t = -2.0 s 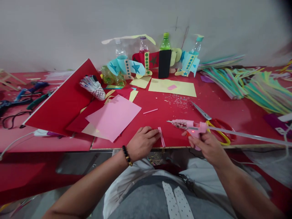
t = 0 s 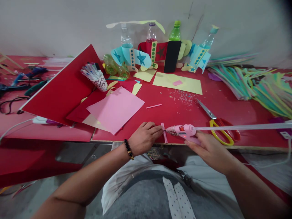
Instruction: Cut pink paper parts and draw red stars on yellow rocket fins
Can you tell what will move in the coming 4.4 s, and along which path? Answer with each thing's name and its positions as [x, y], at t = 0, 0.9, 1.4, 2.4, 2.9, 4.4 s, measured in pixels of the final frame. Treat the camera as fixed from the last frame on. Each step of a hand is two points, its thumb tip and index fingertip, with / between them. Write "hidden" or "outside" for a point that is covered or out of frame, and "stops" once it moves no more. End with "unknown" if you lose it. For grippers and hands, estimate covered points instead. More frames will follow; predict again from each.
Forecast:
pink hot glue gun: [185, 131] [190, 143] [186, 133] [201, 134] [221, 107] [216, 108]
right hand: [186, 140]/[190, 145] [191, 153]/[186, 150] [187, 141]/[187, 144] [201, 145]/[203, 143] [220, 114]/[221, 118] [167, 144]/[164, 140]

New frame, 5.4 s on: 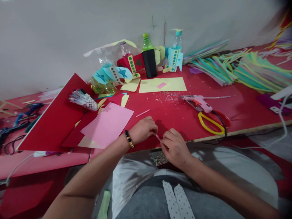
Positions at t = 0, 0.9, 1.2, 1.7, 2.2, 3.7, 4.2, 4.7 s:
rolled pink paper stick: [158, 137] [159, 137] [158, 136] [159, 137] [159, 137] [158, 114] [148, 107] [149, 106]
left hand: [158, 134]/[155, 135] [158, 133]/[156, 131] [156, 130]/[155, 129] [155, 143]/[160, 133] [157, 148]/[162, 136] [155, 117]/[157, 118] [147, 109]/[147, 114] [146, 109]/[147, 107]
right hand: [162, 142]/[163, 147] [163, 141]/[159, 143] [164, 142]/[160, 143] [164, 141]/[161, 144] [164, 144]/[161, 143] [160, 114]/[160, 114] [150, 105]/[150, 105] [151, 103]/[151, 102]

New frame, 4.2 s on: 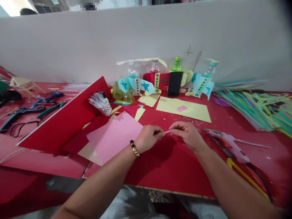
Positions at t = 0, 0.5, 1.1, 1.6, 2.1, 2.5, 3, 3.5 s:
rolled pink paper stick: [167, 132] [168, 130] [168, 133] [166, 130] [160, 123] [160, 127] [165, 127] [165, 128]
rolled pink paper stick: [160, 136] [160, 136] [160, 136] [160, 136] [160, 136] [157, 135] [165, 131] [165, 131]
left hand: [165, 133]/[164, 139] [164, 133]/[164, 130] [166, 135]/[169, 136] [159, 131]/[162, 134] [151, 126]/[155, 127] [152, 128]/[154, 131] [158, 130]/[158, 132] [160, 131]/[160, 135]
right hand: [170, 130]/[170, 130] [172, 129]/[172, 128] [171, 131]/[170, 130] [172, 128]/[171, 126] [170, 129]/[169, 124] [165, 133]/[165, 136] [170, 128]/[171, 122] [170, 128]/[170, 126]

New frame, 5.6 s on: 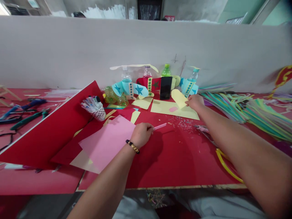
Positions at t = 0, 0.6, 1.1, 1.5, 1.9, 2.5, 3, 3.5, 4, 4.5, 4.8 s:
rolled pink paper stick: [160, 126] [164, 124] [165, 127] [166, 129] [166, 128] [161, 122] [167, 109] stops
rolled pink paper stick: [160, 127] [164, 126] [166, 129] [166, 130] [167, 130] [162, 123] [167, 110] stops
yellow paper rocket fin: hidden [163, 115] [159, 117] [159, 120] [159, 117] [150, 114] [161, 103] [163, 106] [161, 106] [163, 106] [160, 106]
left hand: [154, 129]/[154, 134] [159, 127]/[157, 128] [161, 129]/[157, 133] [162, 130]/[157, 134] [163, 128]/[158, 133] [158, 124]/[154, 127] [164, 107]/[162, 109] [164, 108]/[162, 109] [163, 106]/[160, 106] [164, 108]/[161, 107] [161, 106]/[159, 104]

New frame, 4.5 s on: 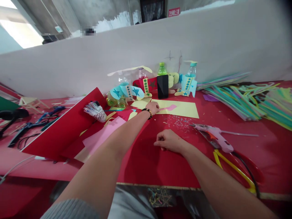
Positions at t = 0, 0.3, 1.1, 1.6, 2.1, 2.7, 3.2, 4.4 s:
pink paper sheet: [101, 135] [101, 135] [101, 135] [107, 145] [109, 143] [136, 149] [145, 153] [150, 148]
left hand: [161, 108]/[159, 106] [157, 105]/[155, 104] [87, 167]/[81, 172] [101, 176]/[99, 170] [105, 165]/[107, 166] [151, 180]/[151, 175] [126, 176]/[128, 173] [133, 163]/[130, 166]
right hand: [154, 144]/[159, 147] [154, 144]/[159, 147] [154, 144]/[161, 146] [155, 141]/[160, 144] [160, 153]/[161, 151] [154, 175]/[152, 178] [167, 176]/[165, 179] [168, 165]/[173, 169]

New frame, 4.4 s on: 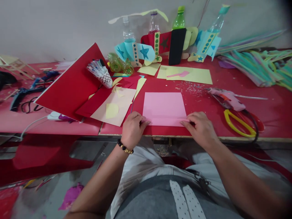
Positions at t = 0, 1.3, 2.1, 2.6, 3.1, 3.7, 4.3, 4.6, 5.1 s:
left hand: [149, 121]/[145, 123] [149, 119]/[145, 121] [148, 118]/[144, 120] [148, 118]/[144, 119] [173, 134]/[174, 122] [174, 138]/[175, 123] [173, 138]/[174, 123] [171, 138]/[173, 123] [163, 137]/[163, 123]
right hand: [182, 121]/[186, 125] [181, 118]/[187, 124] [180, 118]/[186, 122] [181, 118]/[185, 122] [181, 118]/[185, 122] [182, 118]/[185, 122] [172, 137]/[170, 122] [168, 141]/[167, 122] [167, 141]/[168, 124]

